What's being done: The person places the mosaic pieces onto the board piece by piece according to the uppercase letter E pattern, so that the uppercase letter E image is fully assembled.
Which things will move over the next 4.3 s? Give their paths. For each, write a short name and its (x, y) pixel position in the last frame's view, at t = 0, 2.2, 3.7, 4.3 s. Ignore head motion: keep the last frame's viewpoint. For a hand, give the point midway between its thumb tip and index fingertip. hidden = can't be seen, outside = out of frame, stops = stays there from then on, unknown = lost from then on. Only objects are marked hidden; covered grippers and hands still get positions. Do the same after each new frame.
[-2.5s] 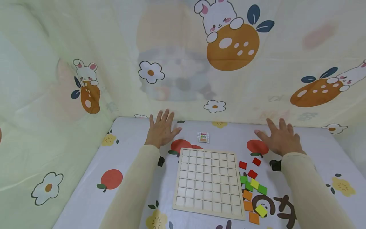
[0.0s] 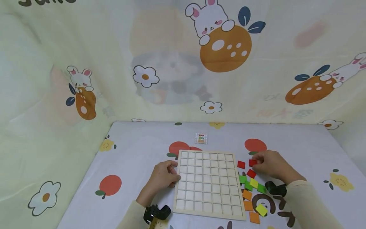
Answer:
red square mosaic tile: (253, 163) (215, 164) stops
right hand: (255, 164) (220, 164) (219, 164) (230, 159)

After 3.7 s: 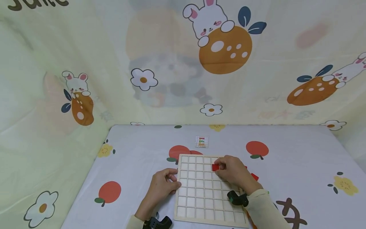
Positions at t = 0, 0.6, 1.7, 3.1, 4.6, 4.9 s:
red square mosaic tile: hidden hidden (242, 168) (224, 166) (209, 167) (208, 167)
right hand: (220, 168) (231, 162) (245, 166) (228, 166) (214, 166) (213, 166)

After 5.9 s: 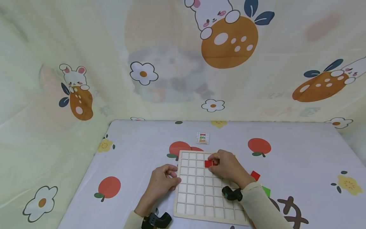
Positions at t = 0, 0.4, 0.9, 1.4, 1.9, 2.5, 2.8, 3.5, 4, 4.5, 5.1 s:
red square mosaic tile: (255, 175) (255, 175) (255, 174) (254, 174) (250, 167) (246, 167) (243, 165) (217, 163) (206, 163) (202, 164) (200, 163)
right hand: (214, 163) (219, 160) (247, 166) (256, 173) (250, 166) (248, 167) (244, 166) (220, 164) (210, 163) (207, 163) (206, 163)

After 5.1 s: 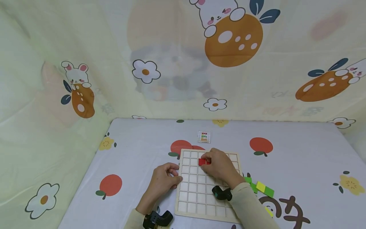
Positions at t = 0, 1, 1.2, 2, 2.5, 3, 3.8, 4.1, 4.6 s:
yellow square mosaic tile: (261, 186) (261, 186) (261, 186) (261, 186) (260, 186) (257, 182) (218, 173) (211, 171) (204, 170)
right hand: (207, 162) (207, 161) (208, 160) (257, 179) (261, 183) (258, 179) (222, 171) (215, 169) (209, 168)

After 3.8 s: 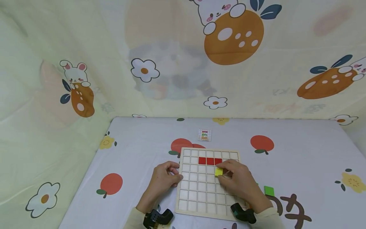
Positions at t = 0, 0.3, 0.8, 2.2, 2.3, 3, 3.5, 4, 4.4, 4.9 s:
yellow square mosaic tile: (218, 172) (211, 170) (204, 169) stops
green square mosaic tile: (254, 186) (254, 186) (254, 186) (254, 186) (254, 186) (254, 186) (254, 185) (250, 184) (247, 180) (245, 179)
right hand: (223, 169) (215, 168) (209, 167) (207, 167) (208, 168) (250, 178) (256, 184) (255, 183) (252, 177) (249, 178)

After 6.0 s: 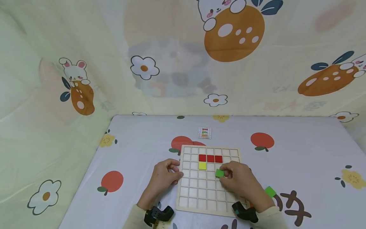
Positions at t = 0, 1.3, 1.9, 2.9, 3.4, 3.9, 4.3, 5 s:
green square mosaic tile: (220, 174) (203, 174) stops
right hand: (226, 173) (208, 174) (208, 173) (231, 168) (252, 174) stops

